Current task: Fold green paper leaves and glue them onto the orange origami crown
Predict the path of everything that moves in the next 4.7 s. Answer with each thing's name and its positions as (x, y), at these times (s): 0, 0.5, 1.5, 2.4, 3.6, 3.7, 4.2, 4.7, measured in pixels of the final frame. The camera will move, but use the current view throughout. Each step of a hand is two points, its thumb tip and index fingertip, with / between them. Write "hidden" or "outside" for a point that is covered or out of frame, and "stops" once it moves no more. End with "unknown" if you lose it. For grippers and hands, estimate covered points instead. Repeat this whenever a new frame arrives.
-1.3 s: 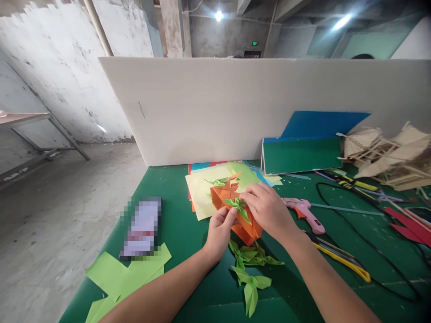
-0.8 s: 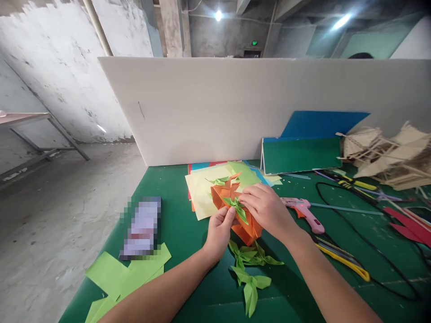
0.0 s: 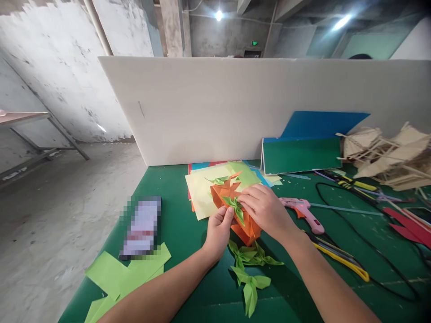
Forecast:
orange origami crown: (236, 211) (237, 211) (242, 214) (248, 221) (249, 222) (249, 223) (247, 220) (249, 219)
green folded paper leaf: (235, 206) (236, 206) (236, 207) (239, 209) (239, 209) (240, 208) (235, 200) (240, 194)
left hand: (235, 208)/(238, 216) (235, 208)/(238, 216) (235, 208)/(239, 212) (237, 208)/(242, 212) (236, 209)/(242, 214) (235, 208)/(240, 210) (229, 209)/(235, 201) (248, 221)/(247, 210)
right hand: (243, 200)/(239, 203) (243, 200)/(238, 203) (244, 201)/(241, 203) (246, 202)/(245, 207) (249, 202)/(247, 206) (254, 196)/(249, 197) (267, 196)/(259, 183) (285, 186)/(288, 183)

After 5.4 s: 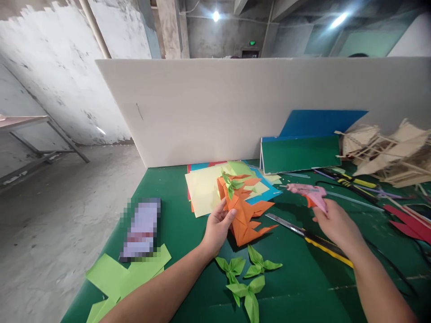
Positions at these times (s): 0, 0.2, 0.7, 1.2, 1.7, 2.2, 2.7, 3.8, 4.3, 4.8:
orange origami crown: (242, 212) (242, 205) (241, 206) (243, 208) (241, 207) (240, 205) (239, 204) stops
pink hot glue gun: (311, 194) (315, 184) (273, 199) (272, 200) (275, 197) (275, 199) (277, 198) (271, 200) (277, 197) (275, 197)
green folded paper leaf: (231, 185) (222, 183) (222, 186) (227, 183) (227, 184) (223, 182) stops
left hand: (237, 209)/(231, 196) (236, 208)/(228, 194) (242, 214)/(235, 197) (242, 213)/(234, 198) (241, 212)/(241, 204) (240, 210)/(238, 201) (238, 209)/(240, 202) (239, 210)/(240, 204) stops
right hand: (315, 207)/(313, 207) (313, 200)/(314, 196) (272, 212)/(281, 204) (272, 212)/(279, 204) (280, 208)/(283, 202) (279, 209)/(282, 203) (284, 208)/(284, 202) (277, 210)/(277, 203) (284, 208)/(284, 201) (282, 208)/(283, 201)

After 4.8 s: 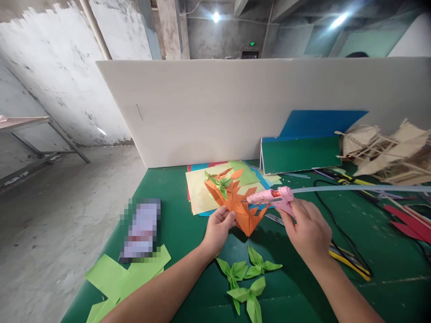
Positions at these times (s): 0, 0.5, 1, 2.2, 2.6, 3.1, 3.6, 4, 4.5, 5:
orange origami crown: (236, 204) (237, 204) (237, 204) (233, 200) (234, 200) (232, 198) (231, 198) (231, 197) (230, 198) (227, 198)
pink hot glue gun: (275, 197) (278, 197) (276, 196) (272, 202) (276, 202) (300, 189) (288, 207) stops
green folded paper leaf: (222, 184) (221, 183) (222, 183) (215, 183) (216, 183) (210, 184) (208, 182) (209, 182) stops
green folded paper leaf: (261, 265) (261, 265) (261, 265) (261, 265) (261, 265) (261, 265) (261, 265) (259, 264) (253, 238) (233, 201)
left hand: (239, 211)/(240, 208) (239, 211)/(239, 207) (239, 210)/(240, 208) (236, 208)/(236, 207) (236, 208)/(237, 206) (232, 207)/(233, 203) stops
right hand: (282, 208)/(284, 202) (285, 208)/(286, 200) (281, 208)/(285, 201) (279, 211)/(279, 204) (287, 211)/(284, 202) (305, 200)/(303, 202) (290, 208)/(297, 210) (263, 246)/(254, 263) (256, 227)/(254, 233) (238, 194)/(236, 198)

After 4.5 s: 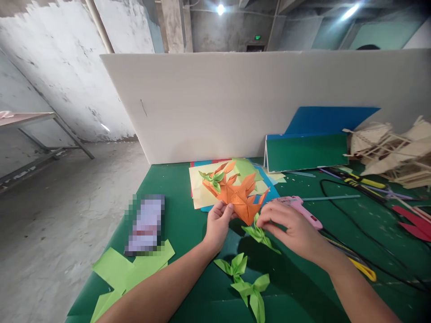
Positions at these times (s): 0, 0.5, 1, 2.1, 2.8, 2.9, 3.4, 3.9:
green folded paper leaf: (259, 235) (238, 198) (239, 199) (238, 202) stops
right hand: (263, 224)/(260, 230) (244, 190)/(242, 195) (244, 192)/(242, 196) (243, 194)/(241, 199) (241, 197)/(240, 203) stops

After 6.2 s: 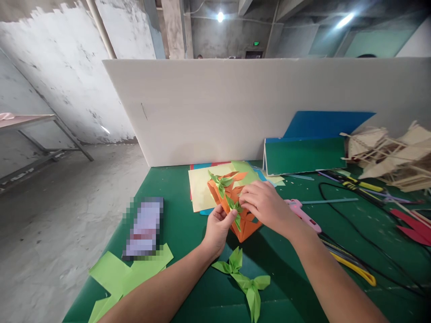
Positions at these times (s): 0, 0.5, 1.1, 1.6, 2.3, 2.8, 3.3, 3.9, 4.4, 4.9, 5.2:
orange origami crown: (235, 205) (234, 204) (234, 200) (234, 200) (230, 198) (235, 203) stops
pink hot glue gun: (297, 208) (297, 208) (297, 208) (297, 208) (297, 208) (293, 209) (287, 203) (276, 194) (263, 198) (270, 196) (264, 199)
green folded paper leaf: (222, 184) (220, 182) (222, 179) (221, 178) (210, 169) (216, 172) (214, 172) stops
green folded paper leaf: (236, 209) (234, 208) (237, 201) (238, 199) (219, 179) (225, 182) stops
left hand: (237, 210)/(236, 202) (236, 209)/(235, 201) (233, 208)/(234, 202) (245, 222)/(243, 210) (232, 208)/(230, 218) (236, 209)/(237, 210) (237, 209)/(237, 205) (238, 210)/(236, 200) stops
right hand: (241, 201)/(244, 207) (241, 200)/(241, 205) (245, 195)/(243, 200) (245, 193)/(242, 196) (294, 209)/(300, 210) (300, 221)/(300, 214) unknown

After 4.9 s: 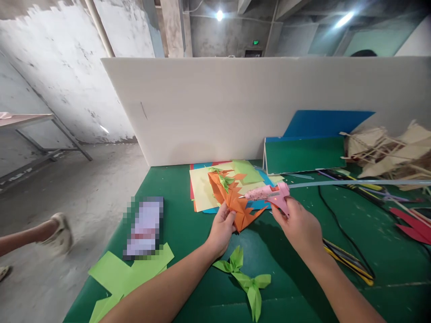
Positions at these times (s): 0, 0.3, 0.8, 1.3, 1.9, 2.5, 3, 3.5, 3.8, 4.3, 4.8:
pink hot glue gun: (273, 194) (267, 197) (269, 197) (265, 199) (268, 200) (269, 197) (269, 197) (269, 196) (268, 199) (277, 196) (303, 198)
left hand: (239, 209)/(236, 199) (239, 209)/(235, 199) (238, 210)/(234, 197) (236, 207)/(234, 202) (233, 205)/(233, 202) (235, 205)/(235, 203) (234, 205)/(235, 201) (234, 205)/(234, 200) stops
right hand: (273, 207)/(279, 204) (271, 209)/(275, 207) (275, 209)/(277, 204) (272, 210)/(273, 204) (275, 210)/(277, 206) (275, 208)/(276, 202) (270, 208)/(279, 205) (274, 207)/(277, 203) (271, 210)/(278, 206) (276, 208)/(287, 202) (308, 203)/(308, 211)

